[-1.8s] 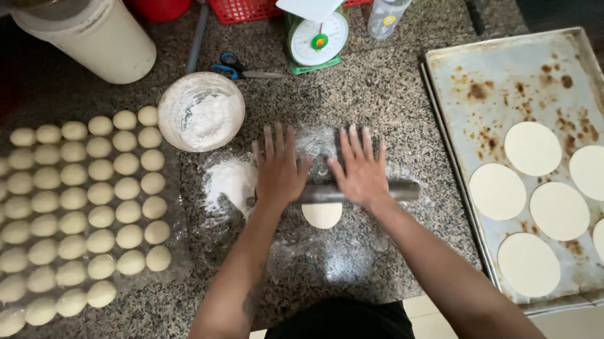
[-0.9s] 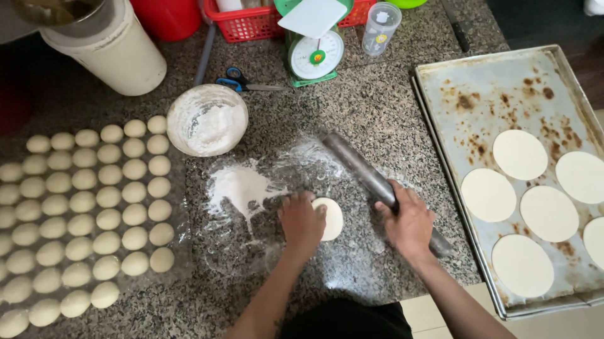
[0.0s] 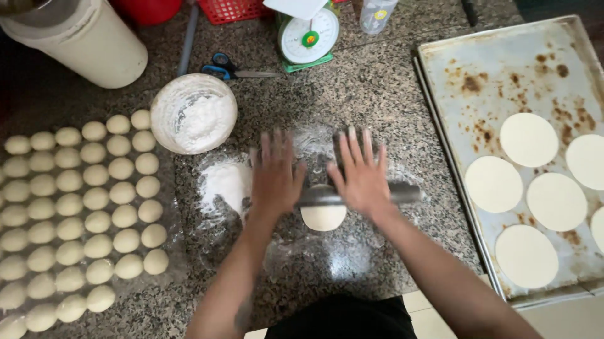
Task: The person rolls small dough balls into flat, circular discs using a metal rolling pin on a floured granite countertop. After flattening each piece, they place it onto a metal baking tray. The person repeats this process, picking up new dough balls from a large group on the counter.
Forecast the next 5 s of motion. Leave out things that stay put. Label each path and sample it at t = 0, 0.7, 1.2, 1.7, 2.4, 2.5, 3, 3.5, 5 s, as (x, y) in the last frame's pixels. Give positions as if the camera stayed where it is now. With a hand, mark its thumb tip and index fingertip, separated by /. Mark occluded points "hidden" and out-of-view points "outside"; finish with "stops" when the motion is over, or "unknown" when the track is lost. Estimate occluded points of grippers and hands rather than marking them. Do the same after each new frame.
dark metal rolling pin: (337, 196) (349, 235) (388, 185) (340, 232) (337, 220) (341, 234) (397, 186) (347, 221) (401, 186)
flat dough disc: (324, 209) (324, 209) (345, 225) (329, 210) (329, 210) (329, 210) (336, 218) (331, 215) (336, 215)
left hand: (307, 159)/(288, 130) (295, 247)/(303, 226) (354, 228)/(347, 217) (310, 242)/(299, 218) (313, 234)/(305, 205) (309, 258)/(312, 231) (336, 200)/(325, 197) (302, 225)/(299, 202) (340, 202)/(329, 196)
right hand: (326, 161)/(343, 131) (359, 243)/(347, 221) (381, 202)/(392, 176) (337, 245)/(340, 216) (335, 232)/(339, 198) (347, 241)/(338, 215) (390, 201)/(403, 178) (353, 237)/(350, 216) (398, 204)/(409, 178)

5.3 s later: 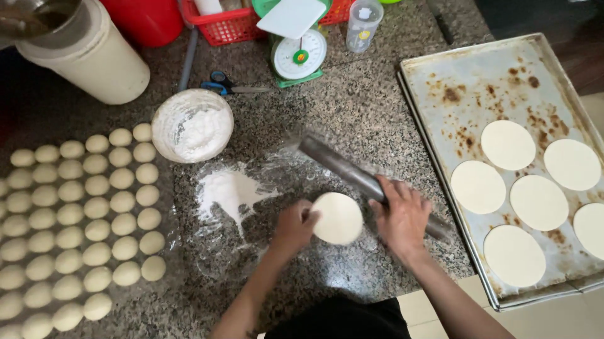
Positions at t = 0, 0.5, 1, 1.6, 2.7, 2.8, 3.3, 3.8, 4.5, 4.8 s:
dark metal rolling pin: (376, 189) (335, 215) (335, 223) (391, 192) (337, 201) (336, 216) (337, 201) (373, 212) (390, 193) (380, 193)
flat dough disc: (336, 218) (327, 209) (327, 209) (332, 218) (330, 209) (330, 209) (330, 209) (330, 209) (267, 237) (307, 219)
left hand: (319, 212)/(317, 211) (312, 192)/(298, 169) (310, 235)/(301, 206) (337, 201)/(323, 191) (302, 164)/(292, 140) (309, 204)/(302, 180) (305, 166)/(294, 142) (312, 217)/(303, 190) (237, 245)/(227, 226) (339, 237)/(320, 205)
right hand: (370, 205)/(377, 179) (332, 198)/(339, 175) (331, 233)/(339, 197) (388, 210)/(399, 187) (338, 166)/(352, 143) (339, 200)/(346, 174) (332, 168)/(346, 144) (374, 219)/(377, 199) (384, 201)/(400, 181) (378, 203)/(390, 181)

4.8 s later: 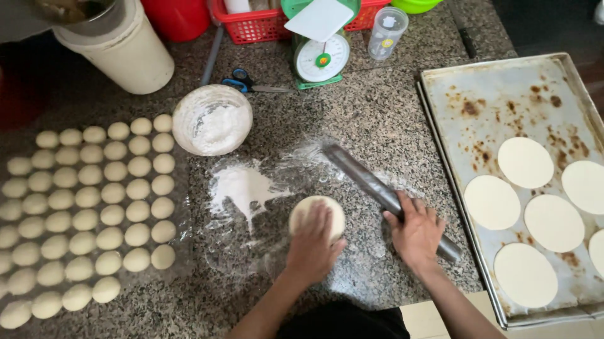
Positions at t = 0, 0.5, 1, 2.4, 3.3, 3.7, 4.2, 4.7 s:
dark metal rolling pin: (391, 201) (339, 230) (339, 211) (350, 237) (369, 233) (414, 203) (355, 224) (345, 197)
flat dough disc: (317, 220) (337, 210) (337, 210) (337, 210) (337, 210) (345, 221) (337, 207) (337, 207)
left hand: (347, 241)/(330, 208) (308, 228)/(298, 204) (310, 192)/(305, 169) (316, 243)/(308, 216) (315, 231)/(314, 204) (354, 212)/(344, 204) (310, 223)/(309, 201) (314, 153)/(303, 128)
right hand: (387, 211)/(401, 190) (345, 228)/(345, 201) (336, 199)/(346, 175) (351, 248)/(352, 219) (367, 241)/(367, 219) (408, 216)/(425, 197) (355, 241)/(357, 217) (348, 159)/(364, 136)

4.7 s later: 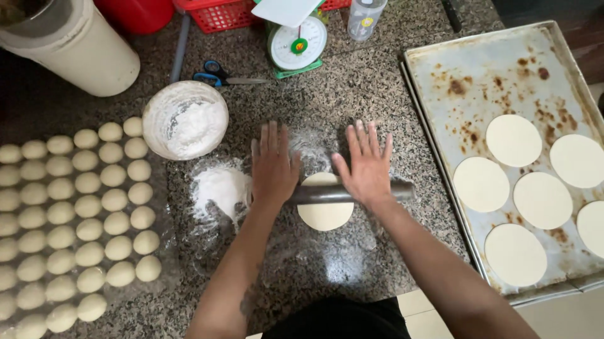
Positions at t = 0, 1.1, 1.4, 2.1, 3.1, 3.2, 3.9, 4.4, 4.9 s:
dark metal rolling pin: (332, 194) (402, 187) (352, 217) (333, 223) (391, 196) (403, 192) (336, 231) (335, 198) (361, 223)
flat dough disc: (326, 202) (352, 213) (327, 209) (327, 209) (327, 209) (332, 214) (329, 210) stops
left hand: (298, 150)/(283, 125) (356, 213)/(347, 207) (294, 220)/(291, 198) (305, 225)/(299, 200) (324, 203)/(316, 182) (330, 197)/(320, 187) (301, 235)/(295, 210) (298, 153)/(285, 126) (303, 228)/(298, 201)
right hand: (333, 154)/(348, 128) (395, 200)/(412, 179) (347, 228)/(348, 206) (344, 220)/(347, 189) (388, 213)/(402, 192) (397, 208)/(413, 187) (345, 245)/(340, 221) (338, 162)/(355, 132) (364, 230)/(360, 210)

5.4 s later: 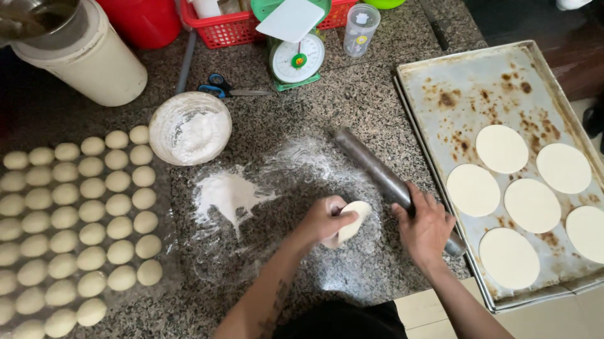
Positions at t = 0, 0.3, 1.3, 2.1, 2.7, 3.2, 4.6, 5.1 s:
dark metal rolling pin: (398, 191) (354, 207) (334, 210) (404, 192) (358, 201) (328, 204) (335, 237) (283, 188)
flat dough disc: (350, 221) (328, 211) (328, 211) (332, 215) (322, 208) stops
left hand: (357, 222)/(350, 218) (297, 221)/(291, 200) (310, 183)/(298, 154) (329, 199)/(320, 185) (288, 218)/(281, 192) (300, 173)/(282, 147) (302, 251)/(321, 230) (275, 218)/(268, 194)
right hand: (394, 208)/(407, 187) (356, 226)/(357, 202) (334, 183)/(346, 157) (397, 208)/(413, 188) (356, 218)/(362, 194) (330, 172)/(336, 148) (347, 237)/(346, 206) (337, 194)/(337, 186)

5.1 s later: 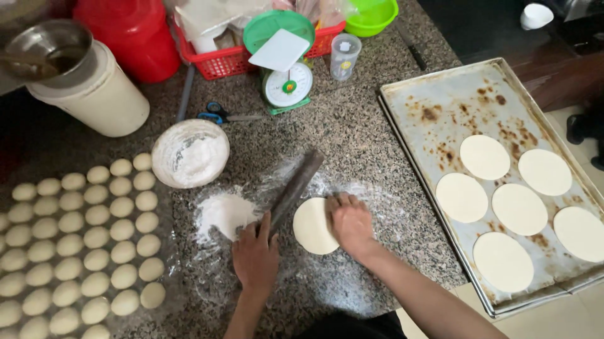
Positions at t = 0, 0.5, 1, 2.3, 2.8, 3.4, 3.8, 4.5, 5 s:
flat dough disc: (319, 225) (321, 233) (367, 238) (442, 137) (455, 121) (445, 143) (428, 145) hidden hidden
left hand: (275, 236)/(267, 213) (317, 224)/(321, 198) (366, 222)/(370, 223) (428, 137)/(423, 133) (427, 158)/(430, 146) (292, 226)/(283, 216) (162, 271)/(151, 262) (49, 202)/(40, 180) (45, 196)/(36, 185)
right hand: (333, 210)/(332, 202) (325, 227)/(326, 221) (388, 216)/(353, 217) (448, 152)/(442, 165) (447, 134)/(445, 135) (418, 149)/(414, 133) (293, 189)/(285, 172) (171, 219)/(170, 212) (190, 214)/(186, 209)

